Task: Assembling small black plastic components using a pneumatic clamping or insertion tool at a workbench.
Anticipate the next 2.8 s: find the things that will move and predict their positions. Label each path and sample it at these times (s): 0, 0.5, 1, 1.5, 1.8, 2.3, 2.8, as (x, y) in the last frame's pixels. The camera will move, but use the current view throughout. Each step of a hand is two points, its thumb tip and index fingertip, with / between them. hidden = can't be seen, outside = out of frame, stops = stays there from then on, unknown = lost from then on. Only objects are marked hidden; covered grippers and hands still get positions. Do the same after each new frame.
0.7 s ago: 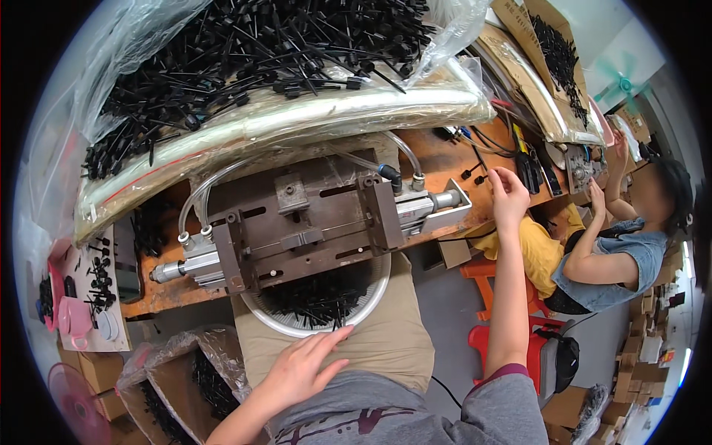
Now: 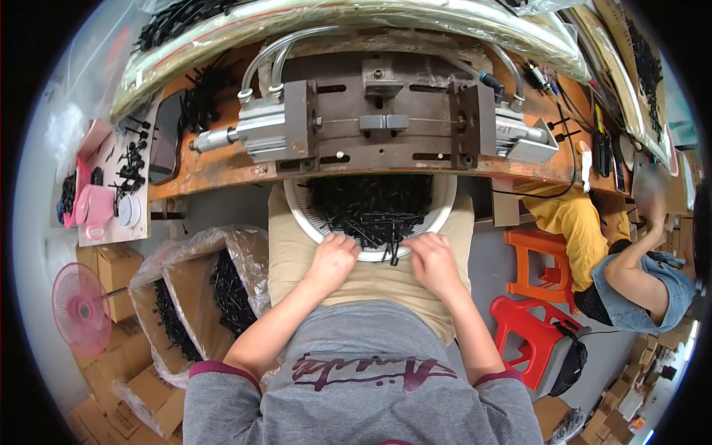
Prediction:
left hand: (350, 259)/(355, 251) (353, 263)/(358, 254) (354, 262)/(358, 251) (358, 263)/(359, 253) (369, 266)/(370, 254) (370, 265)/(370, 254) (384, 272)/(376, 263)
right hand: (417, 252)/(409, 247) (375, 228)/(364, 215) (378, 263)/(376, 251) (378, 266)/(369, 251) (386, 270)/(377, 253) (385, 269)/(377, 253) (367, 251)/(356, 227)

